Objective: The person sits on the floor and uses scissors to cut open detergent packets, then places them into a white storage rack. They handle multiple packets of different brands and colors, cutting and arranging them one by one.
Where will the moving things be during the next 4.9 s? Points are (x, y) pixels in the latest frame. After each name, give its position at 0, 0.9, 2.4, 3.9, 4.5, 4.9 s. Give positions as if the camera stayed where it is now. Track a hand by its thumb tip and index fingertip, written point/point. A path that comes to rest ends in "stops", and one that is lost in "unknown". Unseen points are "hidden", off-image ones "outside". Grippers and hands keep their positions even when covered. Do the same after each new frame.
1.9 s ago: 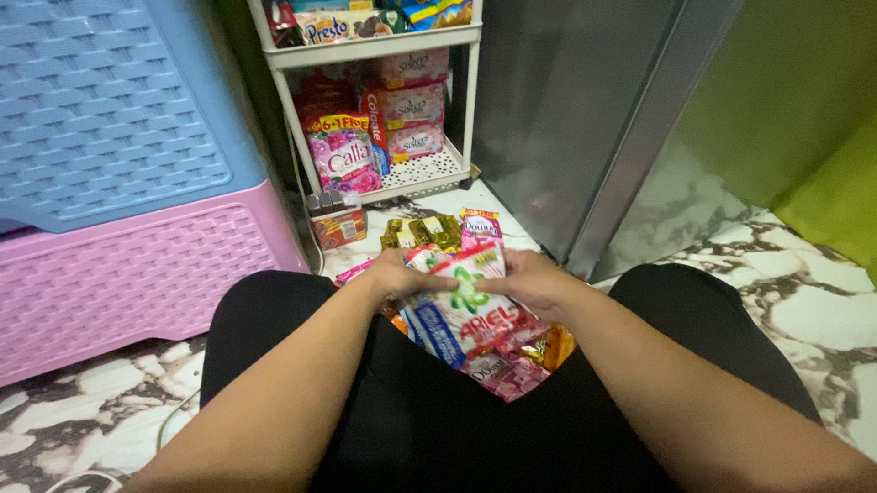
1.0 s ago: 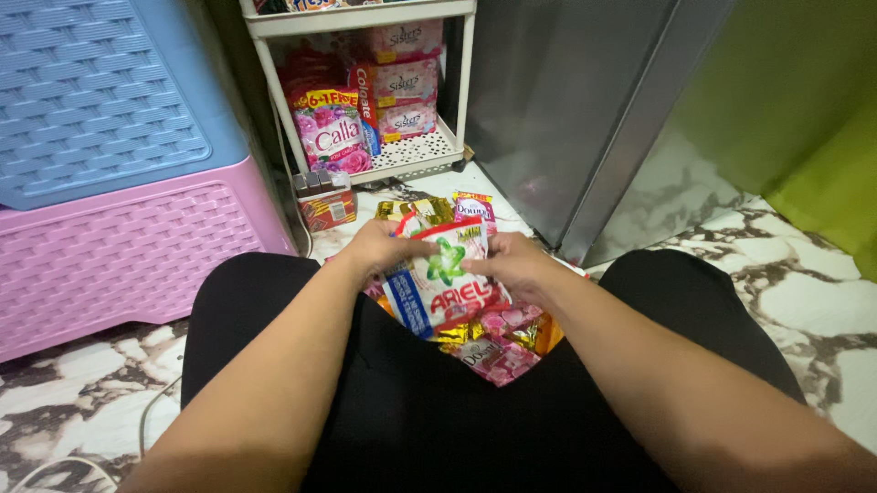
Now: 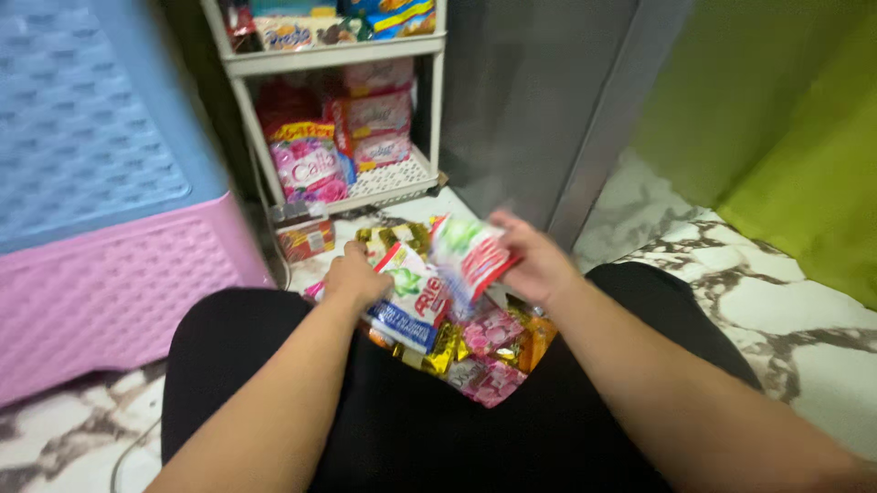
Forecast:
Ariel detergent packet: (410, 297) (405, 304) (379, 292) (331, 275) stops
Ariel detergent packet: (470, 256) (509, 285) (509, 285) (445, 253) (493, 289) (493, 289)
left hand: (385, 277)/(357, 250) (402, 281)/(394, 276) (366, 253)/(358, 255) (460, 250)/(443, 251) (653, 278)/(646, 258) (704, 321)/(697, 304)
right hand: (501, 244)/(492, 220) (624, 251)/(621, 241) (392, 265)/(390, 270) (466, 219)/(455, 222) (668, 259)/(665, 251) (705, 384)/(708, 373)

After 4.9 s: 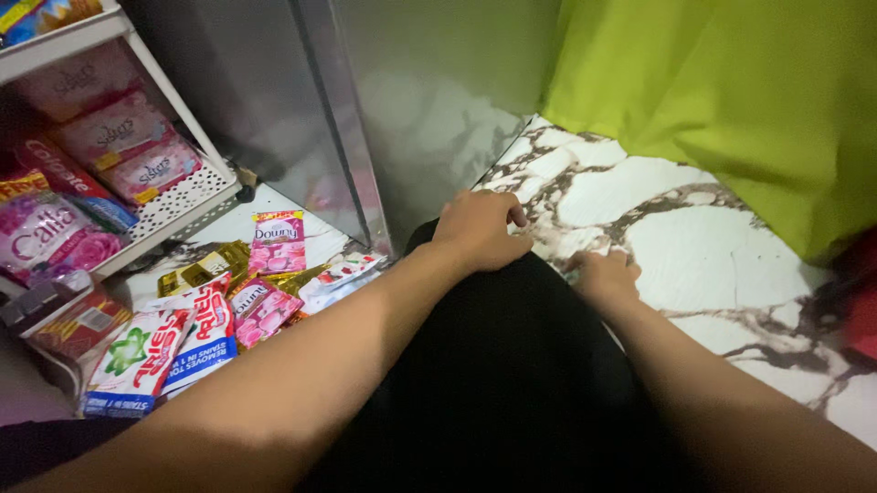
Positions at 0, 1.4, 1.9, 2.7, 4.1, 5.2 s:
scissors with mint green handles: hidden (250, 324) (283, 262) (239, 299) (194, 399) (196, 375)
Ariel detergent packet: (204, 333) hidden (212, 323) (225, 320) (143, 313) (181, 308)
left hand: (523, 244)/(516, 227) (233, 312)/(217, 289) (190, 356)/(178, 339) (197, 336)/(190, 325) (21, 307)/(104, 277) (72, 306)/(146, 282)
right hand: (566, 283)/(566, 270) (263, 350)/(253, 315) (303, 294)/(292, 258) (191, 306)/(228, 296) (158, 417)/(188, 424) (162, 397)/(198, 405)

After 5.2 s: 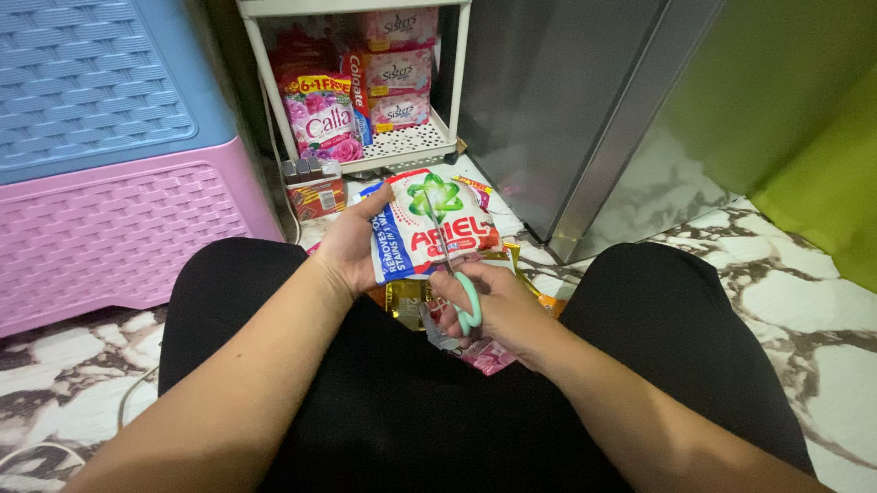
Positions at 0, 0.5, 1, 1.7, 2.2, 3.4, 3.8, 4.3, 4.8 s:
scissors with mint green handles: (456, 274) (461, 272) (461, 269) (472, 260) (475, 257) (482, 259) (475, 259) (522, 207) (517, 201)
Ariel detergent packet: (429, 220) (436, 234) (439, 235) (453, 242) (456, 243) (464, 250) (447, 232) (428, 233) (459, 257)
left hand: (386, 181)/(429, 189) (403, 192)/(449, 202) (408, 192)/(456, 206) (430, 209)/(471, 227) (435, 211)/(474, 233) (445, 221)/(479, 245) (421, 202)/(462, 214) (429, 212)/(450, 226) (435, 225)/(452, 239)
right hand: (438, 276)/(438, 296) (441, 275)/(441, 297) (440, 271)/(442, 292) (450, 258)/(456, 278) (452, 255)/(458, 276) (457, 252)/(463, 271) (455, 251)/(461, 290) (499, 199)/(492, 222) (486, 224)/(488, 206)

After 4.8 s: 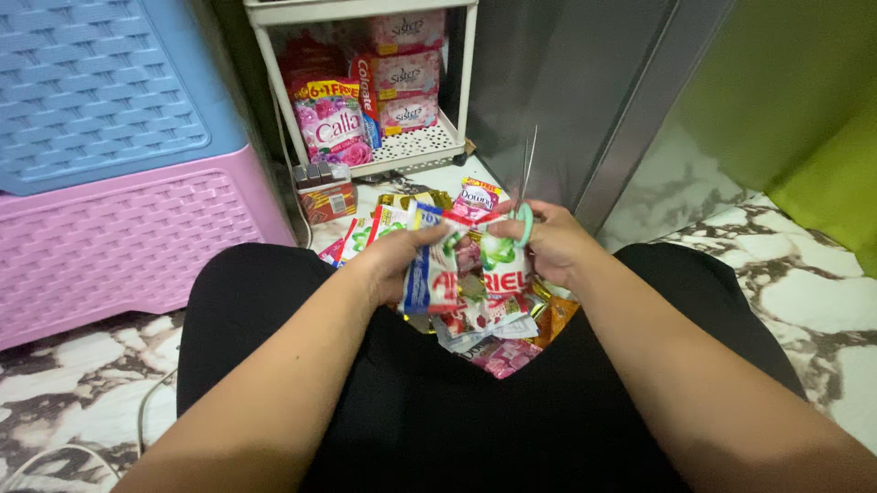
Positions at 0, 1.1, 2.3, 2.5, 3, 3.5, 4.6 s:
scissors with mint green handles: (523, 205) (496, 222) (503, 205) (490, 204) (519, 236) (478, 281) (480, 274)
Ariel detergent packet: (466, 263) (449, 287) (485, 252) (485, 252) (485, 252) (485, 252) hidden
Ariel detergent packet: (389, 223) (389, 223) (392, 217) (419, 218) (405, 205) (419, 217) (440, 234)
left hand: (443, 230)/(459, 243) (460, 241)/(470, 249) (397, 199)/(392, 180) (400, 197)/(424, 193) (359, 182)/(398, 176) (384, 191)/(417, 185) (404, 200)/(440, 200)
right hand: (493, 228)/(494, 211) (467, 236)/(463, 218) (474, 204)/(484, 194) (460, 208)/(448, 212) (510, 239)/(503, 249) (474, 284)/(476, 299) (466, 280)/(480, 295)

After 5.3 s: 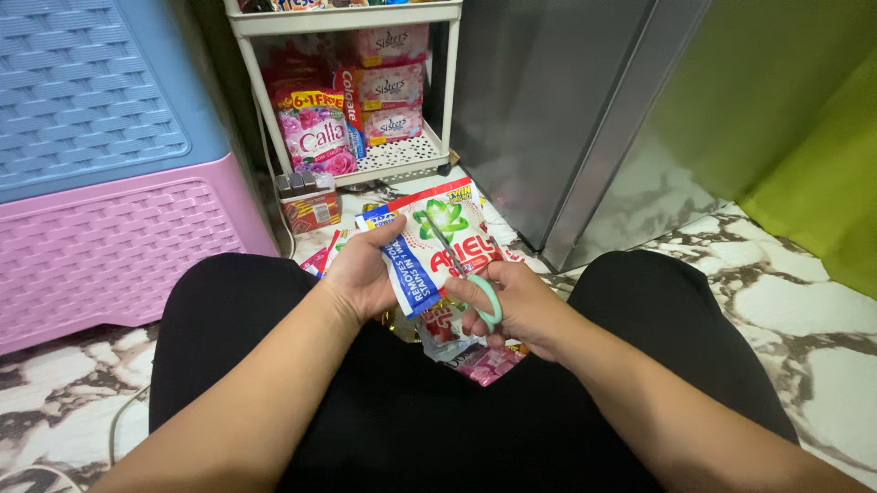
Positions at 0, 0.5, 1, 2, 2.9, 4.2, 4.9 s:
scissors with mint green handles: (466, 277) (468, 272) (468, 267) (477, 270) (489, 266) (527, 239) (529, 252)
Ariel detergent packet: (337, 251) (337, 251) (337, 251) (337, 251) (337, 251) (337, 251) (386, 240)
Ariel detergent packet: (436, 242) (439, 240) (444, 246) (444, 267) (453, 268) (512, 228) (494, 250)
left hand: (402, 214)/(440, 218) (413, 224)/(450, 228) (410, 216)/(453, 223) (419, 225)/(458, 241) (439, 245)/(476, 261) (456, 220)/(440, 227) (401, 259)/(370, 234)
right hand: (449, 279)/(456, 298) (450, 278)/(458, 298) (456, 274)/(458, 290) (471, 260)/(466, 291) (468, 259)/(467, 280) (518, 223)/(512, 248) (519, 230)/(510, 250)

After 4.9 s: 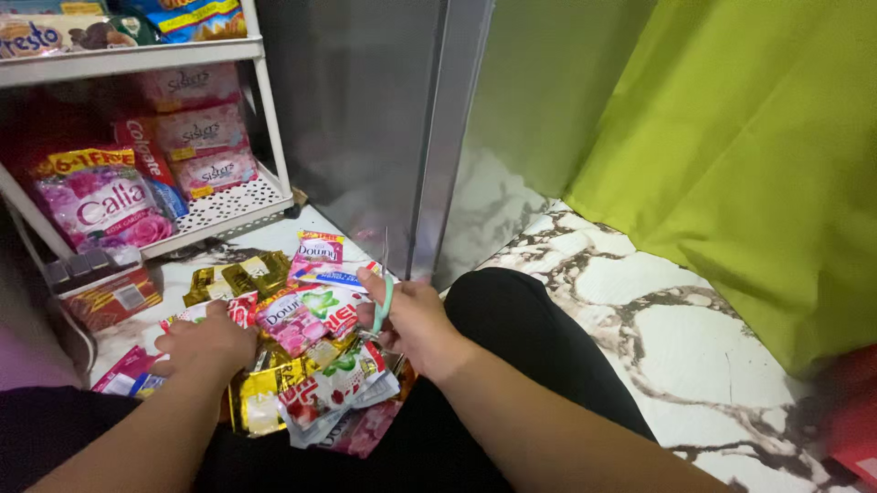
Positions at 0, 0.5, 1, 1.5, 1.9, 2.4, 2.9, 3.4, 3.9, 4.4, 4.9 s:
scissors with mint green handles: (384, 290) (368, 289) (343, 304) (373, 290) (348, 314) (296, 409) (305, 387) (310, 390) (314, 375) (319, 364) (324, 358)
Ariel detergent packet: (206, 329) (185, 291) (190, 318) (271, 344) (175, 342) (150, 338) (153, 352) (148, 358) (179, 375) (188, 388) (184, 393)
left hand: (259, 328)/(214, 310) (209, 281)/(159, 263) (196, 278)/(245, 265) (265, 300)/(301, 299) (161, 288)/(223, 264) (175, 307)/(222, 270) (169, 299)/(230, 258) (174, 297)/(235, 252) (213, 314)/(272, 269) (229, 319)/(289, 283) (239, 331)/(296, 291)
right hand: (366, 272)/(367, 292) (349, 273)/(354, 297) (317, 301)/(340, 313) (331, 285)/(296, 282) (318, 305)/(310, 326) (286, 406)/(289, 433) (302, 376)/(292, 407) (289, 390)/(305, 413) (293, 368)/(306, 405) (294, 364)/(305, 393) (294, 363)/(306, 382)

